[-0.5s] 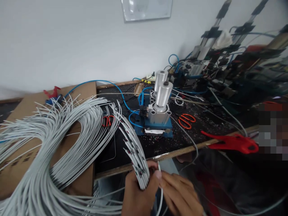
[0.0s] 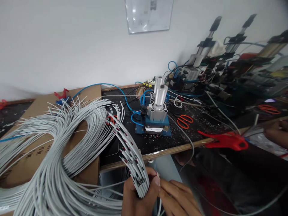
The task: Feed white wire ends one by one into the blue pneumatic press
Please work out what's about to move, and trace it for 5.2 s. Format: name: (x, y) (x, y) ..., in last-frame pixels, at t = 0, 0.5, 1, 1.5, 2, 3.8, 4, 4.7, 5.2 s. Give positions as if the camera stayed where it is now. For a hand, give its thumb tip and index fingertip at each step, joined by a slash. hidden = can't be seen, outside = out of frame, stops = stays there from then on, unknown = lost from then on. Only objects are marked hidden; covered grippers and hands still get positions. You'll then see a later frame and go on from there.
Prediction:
bundle of white wires: (142, 159) (145, 167) (148, 164) (141, 163) (139, 167) (136, 164) (135, 154) (124, 133) (127, 130)
single white wire: hidden hidden hidden (154, 194) (159, 209) (160, 195) (159, 187) (156, 151) (156, 150)

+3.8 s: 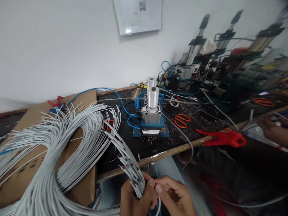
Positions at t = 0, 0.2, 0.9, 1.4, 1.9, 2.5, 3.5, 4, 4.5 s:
bundle of white wires: (133, 171) (131, 161) (119, 139) (121, 136) (119, 134) (118, 134) (130, 141) (122, 144) (115, 141)
single white wire: (159, 204) (157, 195) (154, 155) (154, 153) (153, 153) (153, 154) (149, 156) (149, 156) (152, 153)
left hand: (156, 173)/(150, 178) (153, 165)/(148, 172) (139, 133)/(133, 148) (140, 130)/(137, 142) (141, 127)/(138, 138) (141, 129)/(138, 136) (137, 133)/(141, 145) (131, 132)/(137, 144) (137, 133)/(134, 143)
right hand: (157, 183)/(149, 189) (161, 194)/(147, 182) (159, 146)/(152, 143) (157, 143)/(152, 139) stops

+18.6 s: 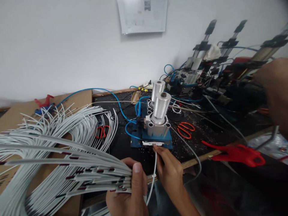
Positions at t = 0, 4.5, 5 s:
right hand: (158, 153)/(151, 146) outside outside

